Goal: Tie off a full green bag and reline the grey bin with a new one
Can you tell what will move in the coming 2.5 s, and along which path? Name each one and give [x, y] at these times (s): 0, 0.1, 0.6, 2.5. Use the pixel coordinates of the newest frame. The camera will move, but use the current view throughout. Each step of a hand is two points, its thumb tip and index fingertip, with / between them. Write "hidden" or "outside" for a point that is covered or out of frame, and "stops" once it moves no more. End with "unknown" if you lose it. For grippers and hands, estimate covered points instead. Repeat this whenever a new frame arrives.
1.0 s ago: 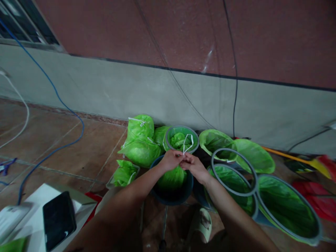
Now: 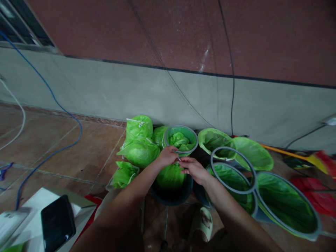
full green drawstring bag: [171, 178] [171, 178] [171, 180] [173, 185]
left hand: [179, 157]/[180, 153] [179, 158]/[181, 153] [181, 163]/[182, 163] [179, 170]/[180, 166]
right hand: [178, 163]/[178, 163] [180, 163]/[180, 161] [181, 163]/[181, 162] [109, 232]/[118, 201]

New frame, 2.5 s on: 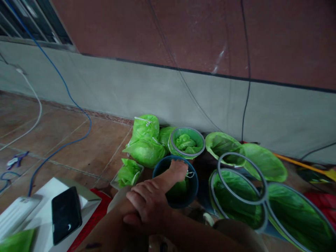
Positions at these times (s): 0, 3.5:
full green drawstring bag: [178, 188] [152, 125]
left hand: [184, 172]/[186, 168] [145, 127]/[147, 125]

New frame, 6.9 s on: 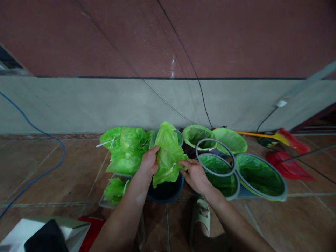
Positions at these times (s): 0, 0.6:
left hand: [161, 146]/[162, 147] [145, 143]/[143, 144]
right hand: [182, 170]/[177, 165] [205, 150]/[202, 149]

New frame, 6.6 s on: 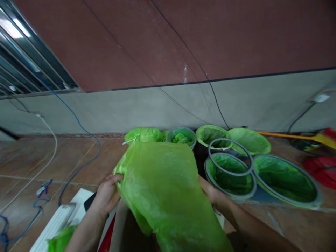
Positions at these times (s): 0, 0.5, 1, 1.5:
empty green drawstring bag: [165, 193] [187, 185] [193, 177] [208, 177]
left hand: [125, 178]/[123, 177] [137, 184]/[136, 179] [133, 182]/[134, 161] [143, 184]/[144, 167]
right hand: [190, 171]/[181, 186] [229, 164]/[224, 158] [276, 166]/[261, 152] [285, 206]/[271, 175]

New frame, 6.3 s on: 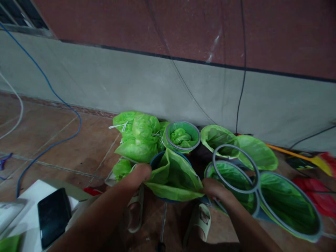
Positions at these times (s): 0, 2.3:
left hand: [147, 179]/[150, 177] [151, 176]/[151, 170]
right hand: [201, 191]/[204, 192] [165, 162]/[162, 156]

